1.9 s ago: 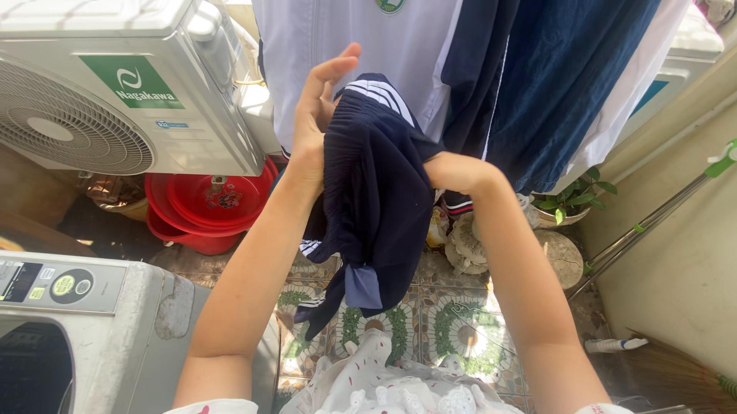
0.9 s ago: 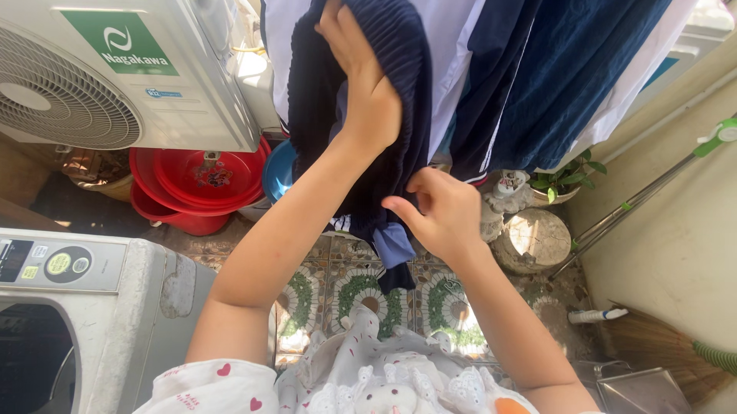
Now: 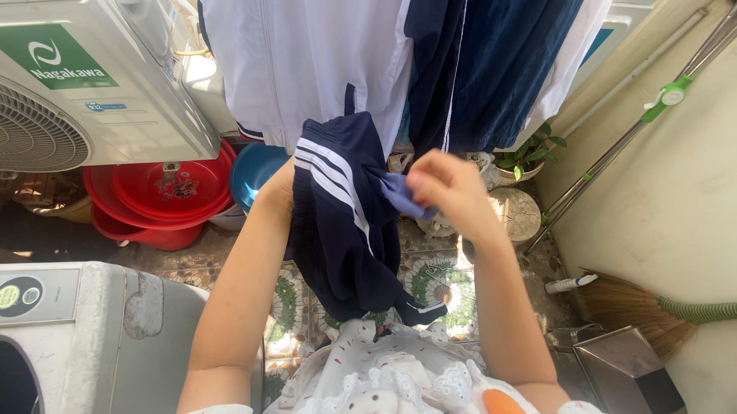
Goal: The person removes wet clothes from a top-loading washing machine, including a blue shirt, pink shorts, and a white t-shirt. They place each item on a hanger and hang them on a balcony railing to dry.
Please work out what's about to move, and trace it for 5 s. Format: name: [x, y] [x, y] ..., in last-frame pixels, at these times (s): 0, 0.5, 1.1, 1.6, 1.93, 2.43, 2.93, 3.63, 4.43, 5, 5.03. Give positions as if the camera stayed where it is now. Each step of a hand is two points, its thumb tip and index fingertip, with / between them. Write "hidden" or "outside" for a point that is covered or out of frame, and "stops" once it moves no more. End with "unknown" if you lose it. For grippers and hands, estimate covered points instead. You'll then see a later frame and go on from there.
navy track pants with white stripes: [346, 219] [385, 210] [396, 190] [402, 201] [428, 198] [455, 200] [503, 179] [594, 206] [555, 217] [551, 194] [550, 195]
left hand: [351, 164]/[358, 157] [401, 168]/[413, 146] [411, 143]/[408, 127] [442, 117]/[452, 97] [433, 134]/[447, 142] [394, 108]/[392, 113] unknown
right hand: [413, 180]/[413, 180] [379, 189]/[370, 178] [374, 171]/[364, 154] [436, 145]/[445, 122] [497, 104]/[511, 108] [616, 161]/[644, 173] [536, 268]/[532, 242] [615, 130]/[632, 122] [685, 265]/[687, 254] [675, 202]/[693, 220] [674, 198]/[693, 219]

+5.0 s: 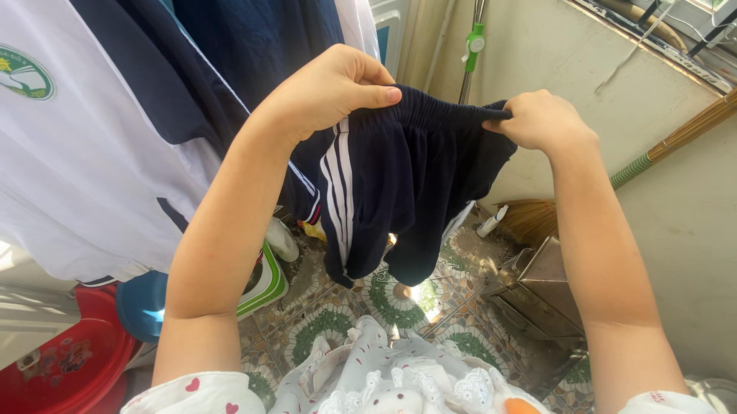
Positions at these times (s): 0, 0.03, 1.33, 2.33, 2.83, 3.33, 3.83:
navy track pants with white stripes: [397, 178] [397, 179] [366, 249] [385, 231] [397, 239] [388, 247] [392, 229]
white wire hanger: hidden hidden hidden [409, 258] [434, 271] [444, 256] [475, 219]
left hand: [402, 93]/[400, 92] [401, 93]/[398, 94] [296, 243]/[290, 236] [374, 239]/[376, 230] [397, 231]/[395, 226] [388, 235]/[397, 223] [382, 208]/[399, 181]
right hand: [488, 127]/[510, 131] [486, 124]/[509, 130] [404, 227]/[430, 222] [429, 261]/[428, 261] [417, 257]/[422, 258] [437, 243]/[439, 244] [480, 207]/[483, 207]

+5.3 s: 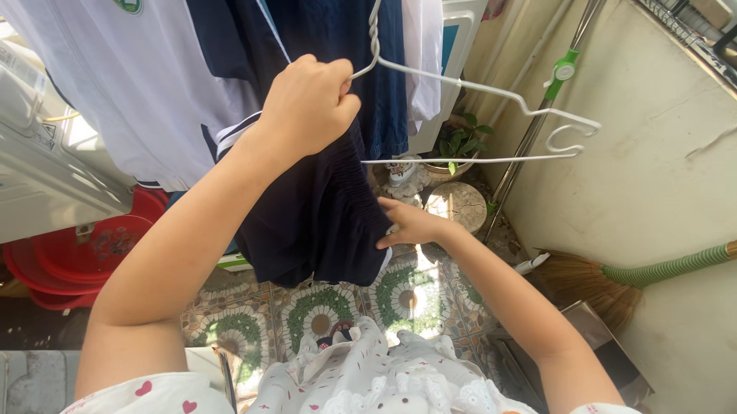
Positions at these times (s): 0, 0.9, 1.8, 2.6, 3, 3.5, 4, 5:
navy track pants with white stripes: [311, 213] [240, 189] outside outside stops
white wire hanger: [397, 109] [100, 83] outside outside hidden hidden hidden hidden
left hand: [341, 96]/[330, 95] [101, 105]/[95, 110] outside outside outside outside outside outside
right hand: [381, 247]/[368, 226] [240, 99]/[238, 35] outside outside outside outside outside outside

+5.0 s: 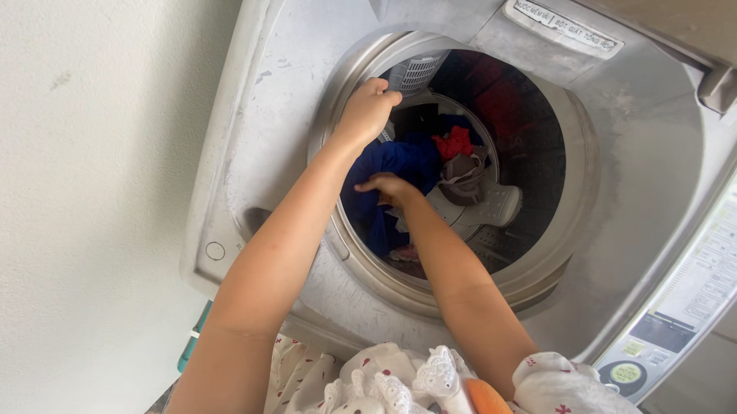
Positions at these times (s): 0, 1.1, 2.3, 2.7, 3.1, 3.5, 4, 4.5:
blue collared shirt with badge: [391, 178] [501, 127] [548, 177] [545, 155] [478, 167] [463, 174] [455, 167] [512, 223]
left hand: [395, 98]/[384, 82] [445, 157]/[439, 127] [410, 219]/[410, 169] [358, 111]/[373, 136] outside outside outside outside
right hand: [357, 186]/[354, 182] [646, 36]/outside outside outside [707, 84]/[704, 75] [657, 174]/[695, 83] [667, 103]/[645, 95] outside

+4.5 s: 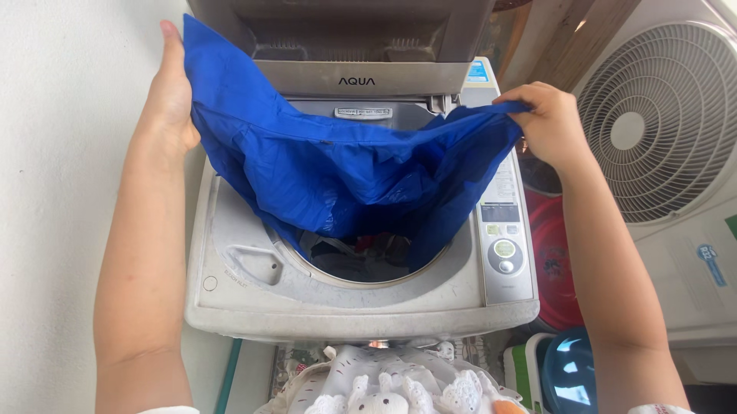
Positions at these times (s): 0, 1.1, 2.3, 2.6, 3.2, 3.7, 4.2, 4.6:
blue collared shirt with badge: [351, 173] outside hidden hidden hidden hidden hidden hidden
left hand: [162, 26]/[224, 45] outside unknown

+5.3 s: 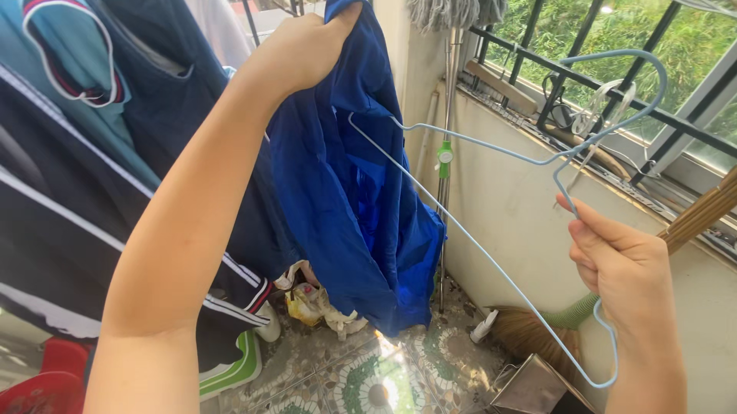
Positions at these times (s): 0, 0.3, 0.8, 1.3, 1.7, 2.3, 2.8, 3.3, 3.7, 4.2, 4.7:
blue collared shirt with badge: [351, 184] [304, 279] [134, 350] outside outside outside outside outside outside outside outside
light blue hanger: [512, 207] [378, 225] [189, 307] outside outside outside outside outside outside outside outside
left hand: [345, 31]/[351, 16] [317, 130]/[339, 116] [127, 254]/[80, 243] outside outside outside outside outside outside outside outside
right hand: [568, 221]/[558, 200] [416, 239]/[398, 224] [224, 363]/[201, 338] [144, 356]/[135, 335] [44, 278]/[83, 249] [69, 277]/[69, 245] outside outside outside outside outside

